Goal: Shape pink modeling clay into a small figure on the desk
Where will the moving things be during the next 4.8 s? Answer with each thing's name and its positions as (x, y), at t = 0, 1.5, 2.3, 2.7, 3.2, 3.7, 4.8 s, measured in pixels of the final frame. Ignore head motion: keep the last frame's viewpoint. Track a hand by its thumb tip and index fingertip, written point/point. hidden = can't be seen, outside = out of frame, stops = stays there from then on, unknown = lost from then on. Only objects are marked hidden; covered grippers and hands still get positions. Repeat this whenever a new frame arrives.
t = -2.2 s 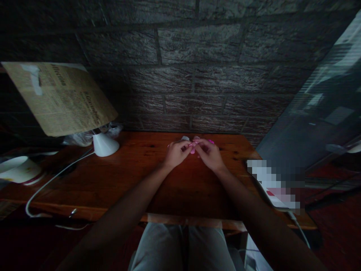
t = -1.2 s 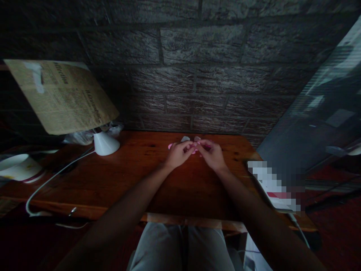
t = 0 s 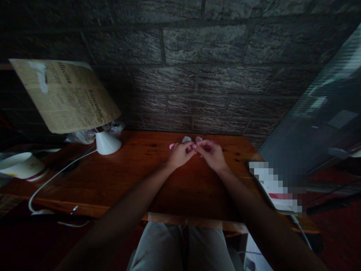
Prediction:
right hand: (193, 146)/(195, 147) (194, 146)/(192, 146) (195, 145)/(192, 144) (196, 144)/(194, 144) (196, 146)/(194, 140) (198, 144)/(194, 142) (200, 140)/(198, 143)

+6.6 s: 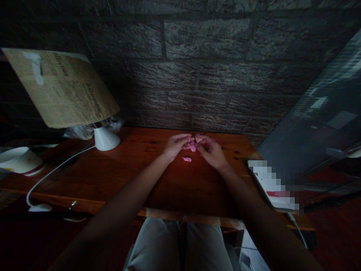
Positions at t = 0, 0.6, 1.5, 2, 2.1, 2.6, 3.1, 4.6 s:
left hand: (192, 138)/(192, 136) (194, 135)/(181, 143) (197, 140)/(196, 142) (197, 140)/(196, 141) (197, 141)/(197, 140) (198, 142)/(196, 140) (197, 142)/(199, 140) (195, 140)/(196, 140)

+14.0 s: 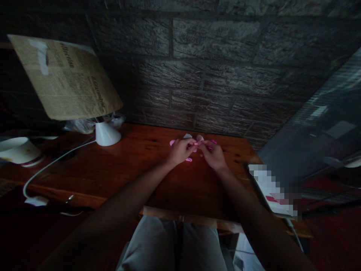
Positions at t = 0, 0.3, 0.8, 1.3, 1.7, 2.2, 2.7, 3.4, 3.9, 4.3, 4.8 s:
small pink clay piece: (197, 143) (197, 142) (200, 141) (198, 142) (198, 142) (198, 143) (197, 144) (187, 135) (190, 134) (189, 133) (193, 138)
tiny pink clay bit: hidden hidden hidden hidden hidden hidden hidden (215, 135) (191, 151) (189, 155) hidden
left hand: (196, 147)/(197, 148) (198, 145)/(199, 145) (198, 141)/(199, 141) (197, 139)/(197, 142) (198, 144)/(199, 144) (195, 145)/(197, 146) (196, 146)/(197, 146) (187, 134)/(191, 137) (192, 134)/(191, 136) (190, 132)/(189, 134) (195, 137)/(194, 140)
right hand: (198, 141)/(196, 146) (198, 140)/(198, 148) (198, 141)/(196, 145) (196, 143)/(195, 144) (199, 143)/(198, 142) (197, 144)/(197, 143) (196, 145)/(196, 143) (213, 133)/(215, 135) (191, 151)/(188, 151) (187, 156)/(186, 157) (196, 146)/(194, 144)

